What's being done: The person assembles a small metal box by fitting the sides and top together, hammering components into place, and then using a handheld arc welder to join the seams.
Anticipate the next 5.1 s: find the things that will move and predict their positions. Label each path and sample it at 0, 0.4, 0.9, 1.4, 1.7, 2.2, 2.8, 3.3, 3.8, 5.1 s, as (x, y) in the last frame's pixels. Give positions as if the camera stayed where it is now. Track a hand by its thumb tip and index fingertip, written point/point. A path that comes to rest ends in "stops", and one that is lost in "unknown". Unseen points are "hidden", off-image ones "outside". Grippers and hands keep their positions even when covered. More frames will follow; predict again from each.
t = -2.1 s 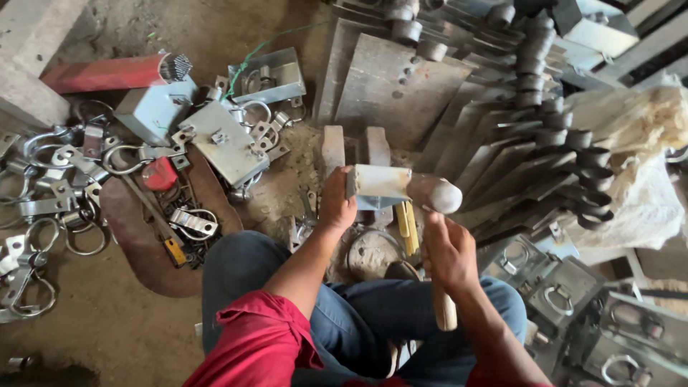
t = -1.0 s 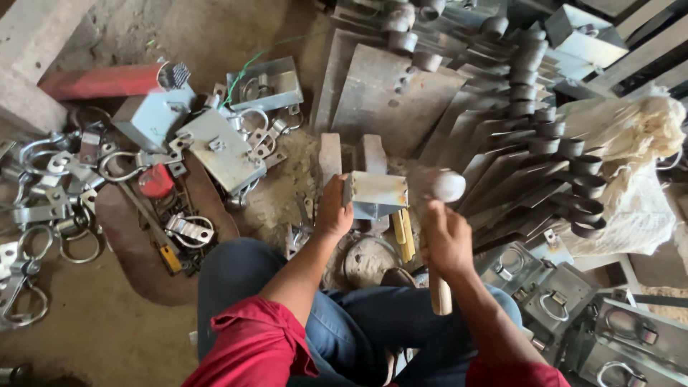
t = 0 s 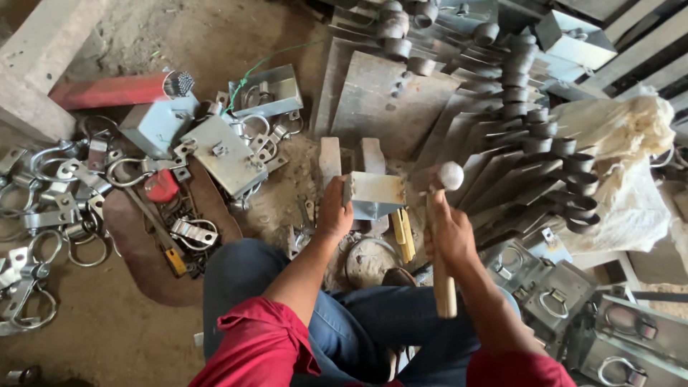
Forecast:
open rectangular sheet-metal box: (375, 195) (361, 185) (359, 260) (347, 237) (336, 206) (347, 195) (360, 204) stops
hammer with wooden handle: (441, 224) (406, 294) (400, 327) (395, 316) (388, 306) (392, 313) (386, 313) stops
left hand: (346, 193)/(351, 178) (340, 181)/(344, 172) (344, 245)/(350, 234) (334, 244)/(334, 229) (326, 209)/(330, 206) (345, 191)/(337, 206) (324, 221)/(321, 205) (327, 222)/(316, 216) (291, 188)/(284, 192) (269, 207)/(268, 210)
right hand: (440, 197)/(428, 224) (393, 279)/(396, 299) (387, 296)/(385, 303) (373, 299)/(380, 308) (371, 301)/(379, 309) (374, 305)/(380, 314) (372, 306)/(379, 314) (369, 307)/(375, 313) (367, 307)/(375, 313) (373, 314)/(380, 321)

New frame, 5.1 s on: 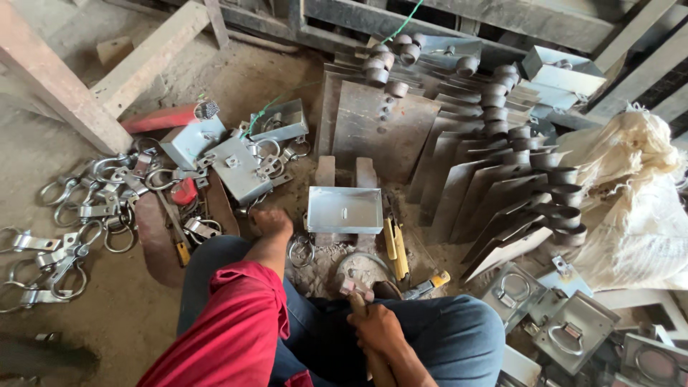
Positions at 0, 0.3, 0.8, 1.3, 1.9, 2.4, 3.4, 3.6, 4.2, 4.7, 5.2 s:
hammer with wooden handle: (364, 321) (367, 323) (360, 321) (359, 324) (366, 306) (367, 289) (376, 299) (376, 318) (368, 321) (369, 221) (374, 298)
short steel punch: hidden (256, 182) (294, 169) (338, 195) (345, 201) (354, 201) (337, 187) (325, 184) (351, 204) (353, 202) (340, 189)
left hand: (277, 220)/(277, 224) (266, 184)/(248, 184) (291, 164)/(290, 158) (342, 197)/(338, 185) (348, 207)/(345, 196) (353, 209)/(348, 200) (344, 194)/(344, 189) (336, 189)/(335, 184) (353, 211)/(351, 202) (352, 211)/(352, 200) (345, 194)/(347, 190)
right hand: (350, 317)/(359, 327) (353, 316)/(363, 326) (345, 313)/(355, 323) (345, 314)/(354, 323) (352, 299)/(358, 305) (358, 290)/(359, 308) (368, 295)/(371, 314) (361, 312)/(370, 327) (353, 318)/(363, 331) (368, 216)/(364, 234) (361, 295)/(367, 310)

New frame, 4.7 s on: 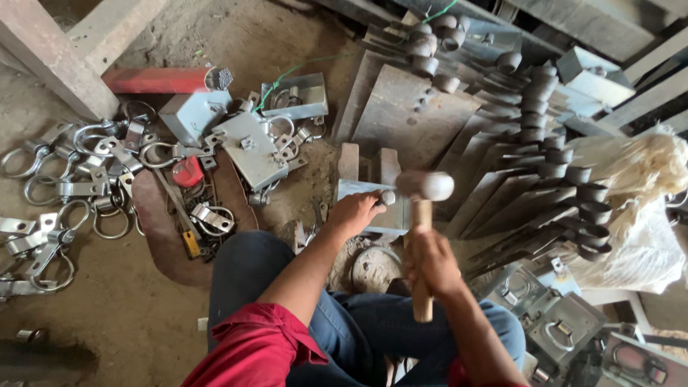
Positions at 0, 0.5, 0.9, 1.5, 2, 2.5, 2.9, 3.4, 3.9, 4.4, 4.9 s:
hammer with wooden handle: (423, 231) (410, 303) (383, 308) (370, 314) (373, 318) (365, 318) stops
short steel punch: (385, 199) (380, 187) (234, 207) (196, 327) hidden hidden hidden hidden hidden hidden hidden
metal ring with folded clip: (321, 251) (321, 251) (321, 251) (321, 251) (321, 251) hidden hidden hidden (339, 243) (387, 220) (377, 205)
left hand: (385, 209)/(382, 195) (387, 194)/(386, 188) (247, 215)/(242, 217) (202, 315)/(189, 305) (333, 244)/(324, 242) (319, 249)/(318, 251) (317, 249)/(316, 250) (323, 250)/(322, 251) (339, 243)/(328, 238) (385, 193)/(372, 203) (371, 182)/(364, 195)
right hand: (424, 226)/(414, 244) (397, 300)/(401, 314) (372, 311)/(376, 317) (365, 319)/(365, 321) (360, 321)/(366, 322) (358, 322)/(365, 315) (359, 324)/(367, 316) (360, 323)/(368, 314) stops

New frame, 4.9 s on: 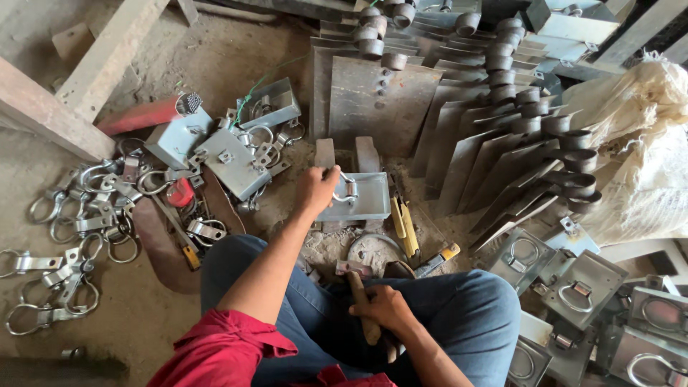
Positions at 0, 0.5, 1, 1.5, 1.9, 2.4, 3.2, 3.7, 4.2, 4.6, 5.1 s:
hammer with wooden handle: (361, 298) (362, 299) (408, 255) (446, 236) (579, 241) (403, 218) (461, 193) (421, 218) (546, 203) (403, 212) (414, 226)
right hand: (353, 311)/(365, 294) (354, 310)/(366, 296) (414, 276)/(414, 270) (440, 256)/(433, 276) (603, 249)/(571, 257) (395, 220)/(398, 252) (402, 211)/(404, 233) (423, 229)/(417, 256) (481, 222)/(459, 242) (384, 225)/(383, 248) (419, 238)/(415, 264)

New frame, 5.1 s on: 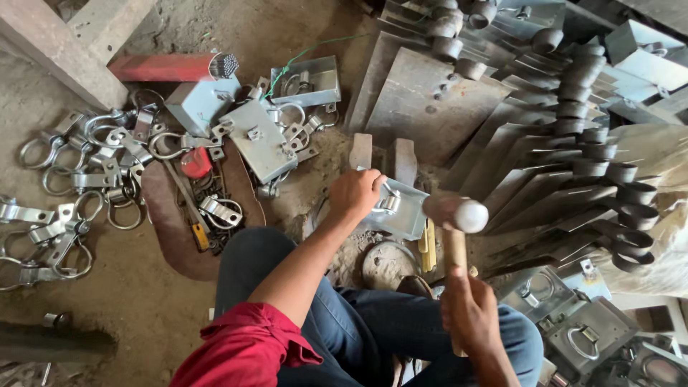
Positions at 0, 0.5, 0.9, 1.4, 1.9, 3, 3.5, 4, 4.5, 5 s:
open rectangular sheet-metal box: (391, 206) (391, 206) (387, 192) (385, 188) (385, 191) (381, 189) (384, 192) (399, 199) (404, 200) (395, 201)
hammer with wooden handle: (456, 256) (440, 246) (457, 255) (416, 219) (418, 205) (414, 216) (425, 253) (450, 323) (441, 314) (438, 313)
metal ring with folded clip: (386, 200) (386, 209) (383, 190) stops
left hand: (384, 177)/(376, 182) (382, 180)/(375, 185) (375, 168)/(367, 174) (375, 170)/(368, 174) (373, 165)/(365, 171) (354, 179)/(338, 157) (356, 180)/(340, 159) (359, 180)/(357, 149) (410, 202)/(425, 156) (411, 202)/(413, 168)
right hand: (459, 271)/(448, 296) (437, 241)/(429, 270) (462, 264)/(451, 289) (413, 224)/(411, 247) (420, 208)/(419, 226) (415, 220)/(410, 247) (425, 256)/(419, 278) (435, 334)/(439, 353) (427, 329)/(433, 346) (423, 336)/(423, 347)

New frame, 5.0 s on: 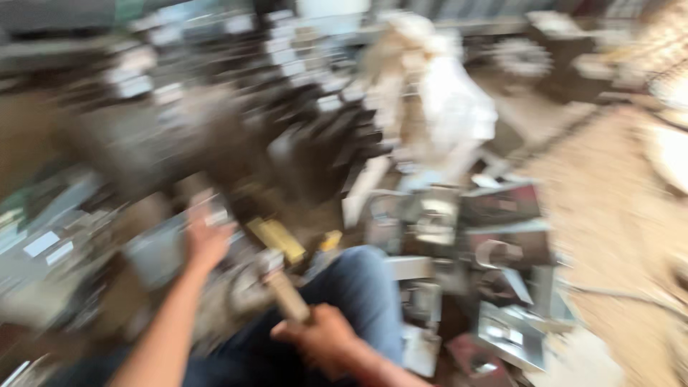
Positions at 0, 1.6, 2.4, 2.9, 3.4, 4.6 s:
open rectangular sheet-metal box: (177, 242) (192, 217) (198, 216) (190, 219) (215, 232) (214, 228)
hammer with wooden handle: (288, 299) (274, 289) (283, 291) (284, 294) (305, 299) (236, 246)
metal ring with folded clip: (194, 229) (194, 229) (194, 229) (194, 229) (209, 243) (208, 245)
left hand: (235, 221)/(209, 195) (212, 262)/(200, 245) (225, 262)/(197, 256) (221, 262)/(199, 246) (244, 276)/(221, 264) (244, 274)/(221, 265)
right hand: (279, 330)/(296, 335) (295, 320)/(302, 321) (284, 322)/(304, 318) (276, 326)/(298, 322) (302, 312)/(320, 330) (230, 251)/(248, 271)

